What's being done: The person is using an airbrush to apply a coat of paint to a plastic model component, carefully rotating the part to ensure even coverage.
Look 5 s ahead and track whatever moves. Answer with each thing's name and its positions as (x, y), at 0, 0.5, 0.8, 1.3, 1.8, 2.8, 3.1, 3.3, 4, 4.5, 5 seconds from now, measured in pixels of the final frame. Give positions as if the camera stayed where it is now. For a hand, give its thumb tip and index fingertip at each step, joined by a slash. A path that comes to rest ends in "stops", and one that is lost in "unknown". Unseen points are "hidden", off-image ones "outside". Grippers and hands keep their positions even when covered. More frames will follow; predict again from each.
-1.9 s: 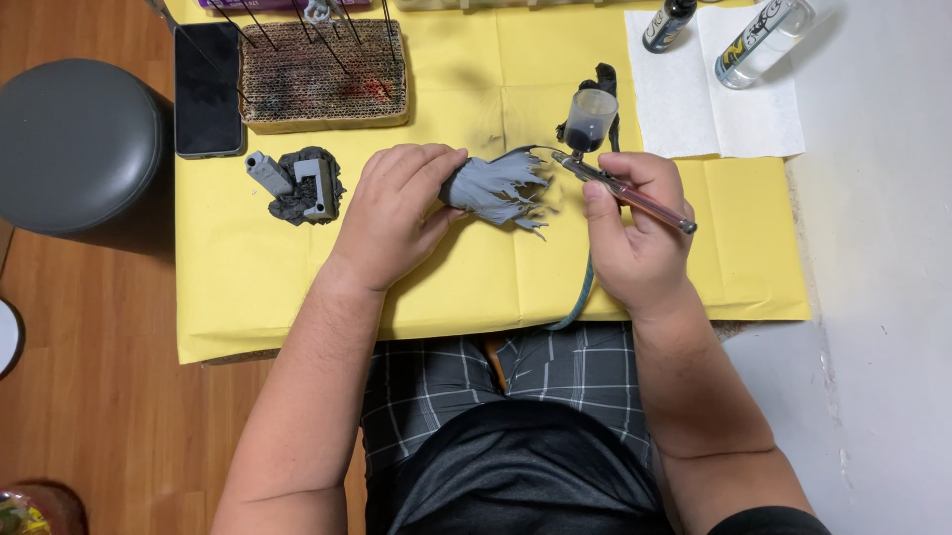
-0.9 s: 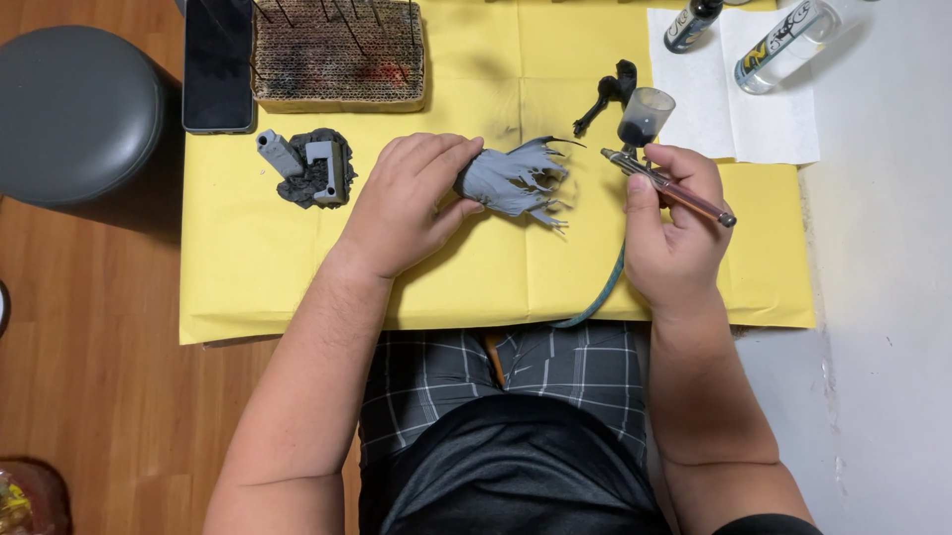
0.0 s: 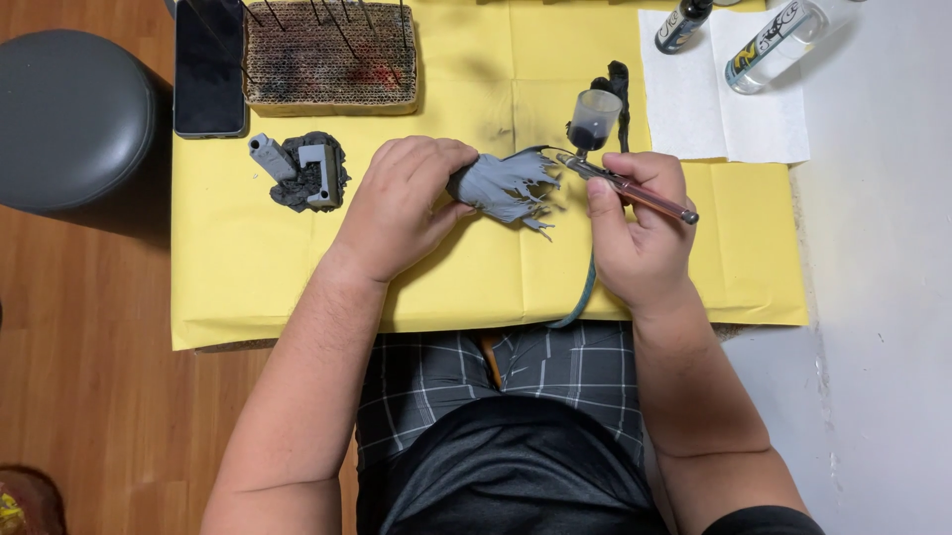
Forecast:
gray tattered cape model part: (500, 189) (498, 190) (504, 190) (500, 191) (505, 190) (510, 176) (511, 174) (508, 174) (518, 169) stops
red-handled airbrush with paint cup: (619, 184) (597, 188) (631, 188) (593, 195) (634, 180) (643, 182) (622, 181) (601, 199) (638, 186) (613, 201) (641, 195)
left hand: (471, 205)/(475, 155) (472, 204)/(478, 157) (472, 201)/(478, 157) (474, 199)/(481, 160) (477, 207)/(482, 153) (473, 174)/(481, 152) (473, 171)/(482, 155) (471, 169)/(485, 154) (470, 174)/(491, 167) stops
right hand: (607, 174)/(613, 156) (581, 177)/(589, 162) (617, 181)/(623, 163) (578, 185)/(586, 167) (619, 169)/(620, 148) (629, 169)/(634, 144) (612, 172)/(620, 151) (597, 185)/(608, 161) (625, 174)/(636, 156) (593, 188)/(603, 173) (621, 182)/(631, 155)

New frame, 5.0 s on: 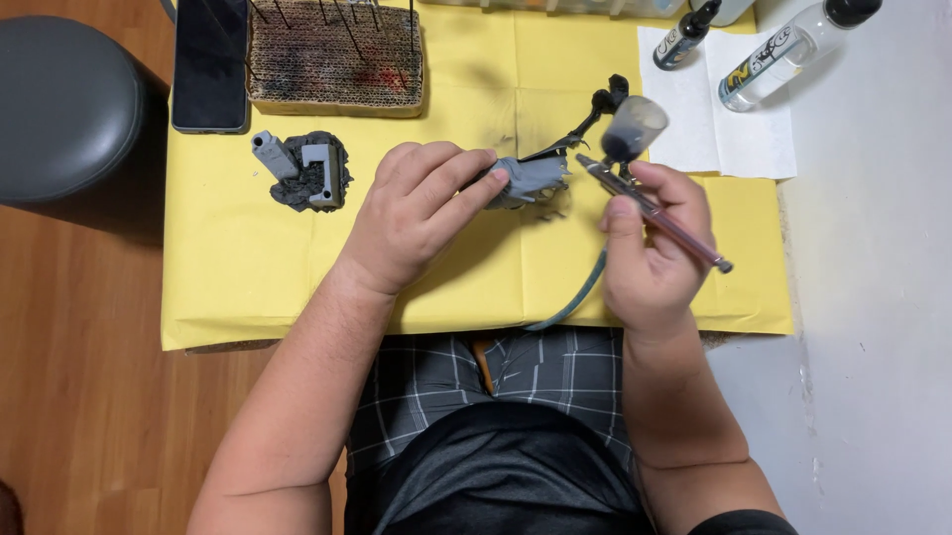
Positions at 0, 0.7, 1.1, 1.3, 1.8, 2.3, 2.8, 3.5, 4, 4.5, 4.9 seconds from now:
red-handled airbrush with paint cup: (644, 207) (635, 203) (688, 192) (679, 183) (661, 187) (626, 213) (650, 195) (645, 200) (644, 204) (649, 205) (624, 217)
left hand: (480, 181)/(498, 176) (481, 181)/(495, 177) (489, 185)/(500, 189) (492, 184)/(501, 194) (493, 189)/(502, 196) (491, 186)/(501, 191) (485, 185)/(496, 186) stops
right hand: (624, 193)/(635, 167) (622, 192)/(634, 174) (670, 181)/(682, 154) (660, 171)/(669, 149) (642, 177)/(653, 159) (602, 201)/(613, 184) (630, 185)/(639, 165) (630, 189)/(640, 172) (625, 193)/(639, 179) (635, 193)/(646, 180) (603, 205)/(618, 190)

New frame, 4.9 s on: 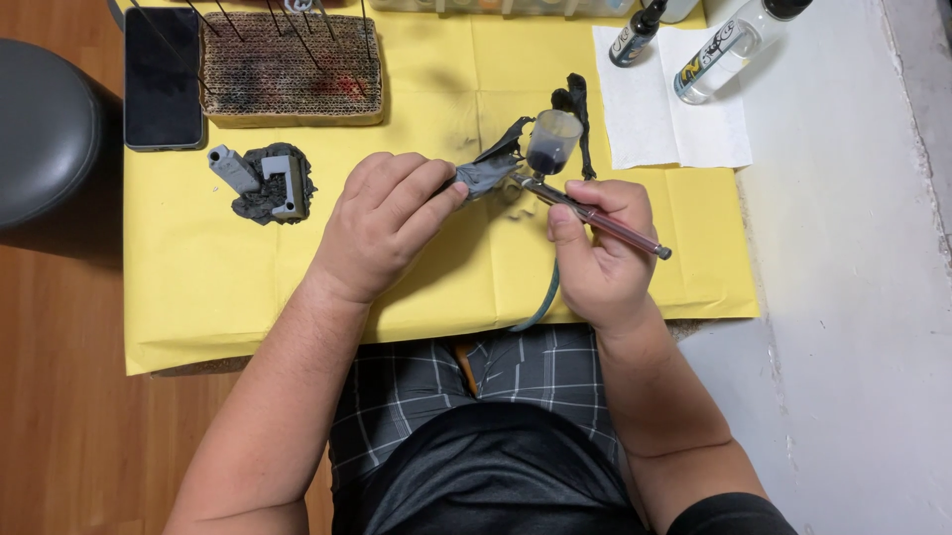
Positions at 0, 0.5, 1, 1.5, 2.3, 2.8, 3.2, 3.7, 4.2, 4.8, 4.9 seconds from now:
gray tattered cape model part: (485, 169) (485, 170) (481, 167) (468, 166) (462, 167) (462, 167) (463, 170) (448, 170) (448, 174) stops
red-handled airbrush with paint cup: (585, 213) (602, 194) (593, 208) (615, 194) (580, 176) (575, 172) (574, 170) (592, 172) (574, 177) (557, 185) (557, 188)
left hand: (448, 191)/(455, 189) (449, 190)/(456, 189) (452, 191)/(454, 187) (433, 171)/(436, 165) (440, 196)/(425, 169) (442, 193)/(426, 170) (441, 193)/(428, 174) (428, 201)/(405, 151) (431, 204)/(409, 157) (438, 207)/(416, 157) (438, 208)/(416, 158)
right hand: (564, 202)/(576, 187) (586, 187)/(596, 170) (573, 198)/(585, 181) (598, 184)/(607, 159) (566, 167)/(572, 151) (560, 164)/(566, 148) (559, 162)/(565, 148) (577, 164)/(577, 143) (559, 172)/(563, 158) (542, 172)/(545, 160) (540, 176)/(542, 162)

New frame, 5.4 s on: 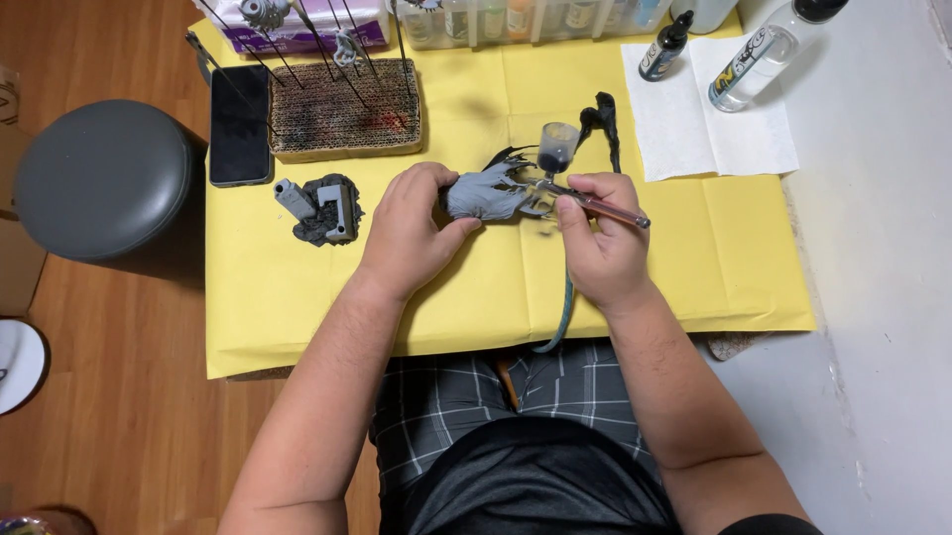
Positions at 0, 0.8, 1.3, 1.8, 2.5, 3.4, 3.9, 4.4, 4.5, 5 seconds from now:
gray tattered cape model part: (486, 193) (487, 191) (491, 181) (496, 182) (497, 179) (498, 179) (506, 175) (502, 169) stops
red-handled airbrush with paint cup: (585, 201) (581, 191) (593, 187) (575, 180) (587, 188) (624, 157) (625, 177) (608, 200) stops
left hand: (472, 223)/(453, 178) (472, 221)/(452, 174) (448, 182)/(470, 147) (461, 179)/(474, 144) (472, 184)/(477, 139) (475, 202)/(484, 140) (479, 192)/(487, 136) stops
right hand: (570, 194)/(572, 181) (566, 186)/(567, 169) (578, 192)/(577, 168) (560, 185)/(564, 168) (570, 194)/(573, 178) (602, 164)/(602, 135) (611, 169)/(613, 149) (590, 190)/(592, 177) (591, 189)/(593, 176) (593, 184)/(600, 174)

